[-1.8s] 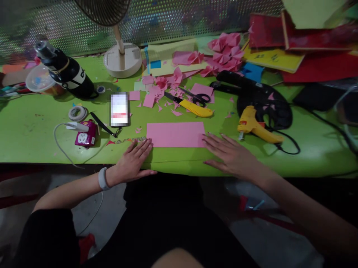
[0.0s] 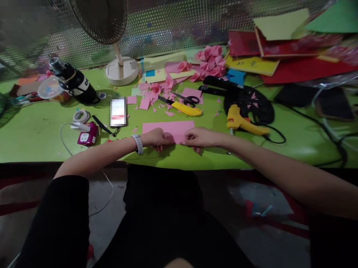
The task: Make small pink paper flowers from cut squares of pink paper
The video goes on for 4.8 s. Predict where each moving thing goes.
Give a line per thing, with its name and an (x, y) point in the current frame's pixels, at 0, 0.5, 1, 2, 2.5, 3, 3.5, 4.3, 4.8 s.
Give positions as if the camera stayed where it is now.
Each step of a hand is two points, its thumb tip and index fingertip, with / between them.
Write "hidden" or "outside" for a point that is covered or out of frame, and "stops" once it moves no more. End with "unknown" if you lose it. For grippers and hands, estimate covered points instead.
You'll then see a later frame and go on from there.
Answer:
folded pink paper sheet: (169, 131) (164, 131) (159, 127) (157, 126) stops
yellow and black utility knife: (183, 108) (183, 108) (182, 107) (210, 131) (208, 136) (207, 139) (205, 137) (201, 139) (196, 138)
left hand: (175, 144)/(163, 150) (139, 138)/(127, 144) (165, 153)/(166, 133) (160, 154)/(165, 132) (163, 152)/(166, 129) (165, 153)/(168, 131) stops
right hand: (177, 147)/(189, 145) (171, 143)/(182, 143) (178, 115)/(180, 105) (213, 132)/(215, 135) (204, 140)/(210, 140) (205, 145)/(201, 134) (202, 140)/(198, 133) (200, 142)/(195, 136) (197, 141)/(192, 136)

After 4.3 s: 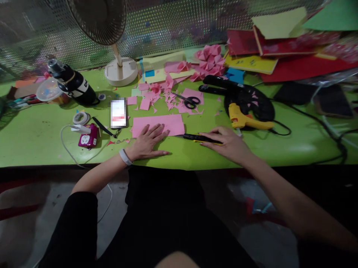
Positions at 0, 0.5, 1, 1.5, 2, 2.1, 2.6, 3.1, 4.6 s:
folded pink paper sheet: (159, 125) (158, 125) (163, 122) (164, 122) (164, 123) (164, 122) (169, 121) stops
yellow and black utility knife: (203, 138) (198, 138) (201, 133) (201, 136) (195, 137) (195, 135) (199, 134) (194, 136) (180, 137)
left hand: (168, 155)/(170, 131) (169, 154)/(169, 129) (168, 149)/(168, 125) (168, 151)/(166, 127) (168, 152)/(165, 125) (170, 150)/(167, 125) (162, 147)/(162, 124) (162, 149)/(162, 125) (151, 127)/(150, 127)
right hand: (202, 142)/(196, 136) (199, 141)/(193, 136) (201, 137)/(196, 131) (201, 139)/(196, 134) (195, 141)/(191, 134) (195, 139)/(191, 133) (197, 137)/(193, 131) (193, 139)/(188, 133) (180, 142)/(175, 136)

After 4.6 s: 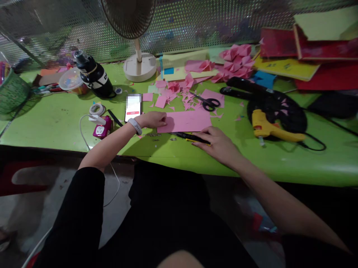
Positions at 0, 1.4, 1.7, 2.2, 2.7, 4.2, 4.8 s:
yellow and black utility knife: (196, 138) (233, 137) (246, 120) (245, 127) (246, 131) (183, 135) (179, 137)
left hand: (165, 125)/(163, 124) (167, 126)/(163, 123) (169, 132)/(168, 119) (169, 131)/(168, 119) (169, 131)/(168, 119) (164, 125)/(168, 119) (164, 124)/(168, 119)
right hand: (195, 142)/(189, 136) (230, 143)/(227, 134) (247, 128)/(251, 120) (244, 132)/(245, 125) (243, 136)/(241, 130) (185, 139)/(181, 132) (184, 142)/(179, 137)

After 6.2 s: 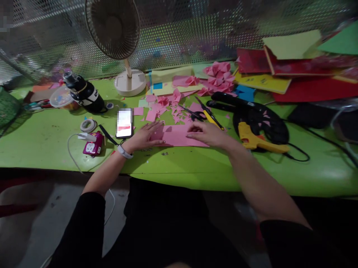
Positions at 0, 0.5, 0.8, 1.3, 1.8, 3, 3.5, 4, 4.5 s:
folded pink paper sheet: (178, 137) (177, 147) (177, 147) (176, 146) (178, 147) (169, 137) (171, 143) (174, 141) (175, 141)
narrow pink paper strip: (187, 130) (182, 116) (187, 120) (179, 121) stops
left hand: (163, 143)/(164, 124) (160, 160)/(166, 141) (161, 155)/(164, 141) (161, 154)/(166, 139) (162, 154)/(166, 135) (159, 133)/(157, 130) (167, 157)/(169, 149) (161, 140)/(162, 133) (178, 172)/(181, 142)
right hand: (186, 135)/(188, 135) (187, 116)/(189, 116) (186, 116)/(186, 115) (188, 117)/(186, 117) (183, 147)/(188, 139) (185, 146)/(177, 143) (184, 150)/(178, 150) (183, 140)/(188, 145) (186, 139)/(186, 136)

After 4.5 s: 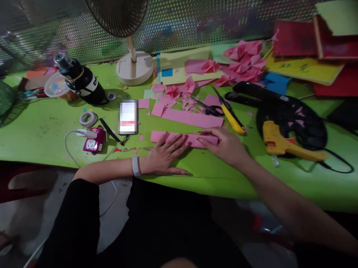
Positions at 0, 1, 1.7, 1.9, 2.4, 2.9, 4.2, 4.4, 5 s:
folded pink paper sheet: (185, 139) (184, 139) (185, 139) (184, 138) (183, 138) (183, 138) (177, 140) (177, 140) (181, 139)
right hand: (199, 138)/(197, 134) (185, 164)/(190, 138) (185, 162)/(188, 138) (184, 162)/(188, 139) (183, 161)/(189, 139) (184, 161)/(187, 137) (165, 146)/(175, 149) (170, 146)/(180, 149) (203, 151)/(221, 154)

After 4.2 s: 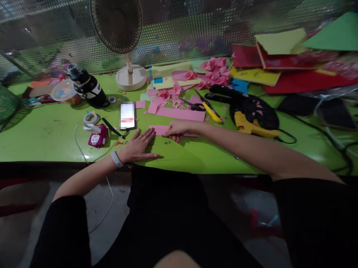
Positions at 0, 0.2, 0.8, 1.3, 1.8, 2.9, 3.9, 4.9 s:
folded pink paper sheet: (171, 131) (171, 130) (174, 130) (178, 131) (175, 131) (166, 131) stops
yellow and black utility knife: (211, 109) (211, 109) (211, 109) (211, 109) (211, 109) (213, 101) hidden (226, 142)
right hand: (161, 137)/(169, 138) (166, 138)/(174, 139) (193, 140)/(208, 141) (185, 138)/(197, 141) (186, 138)/(196, 141) (211, 108)/(216, 100) unknown

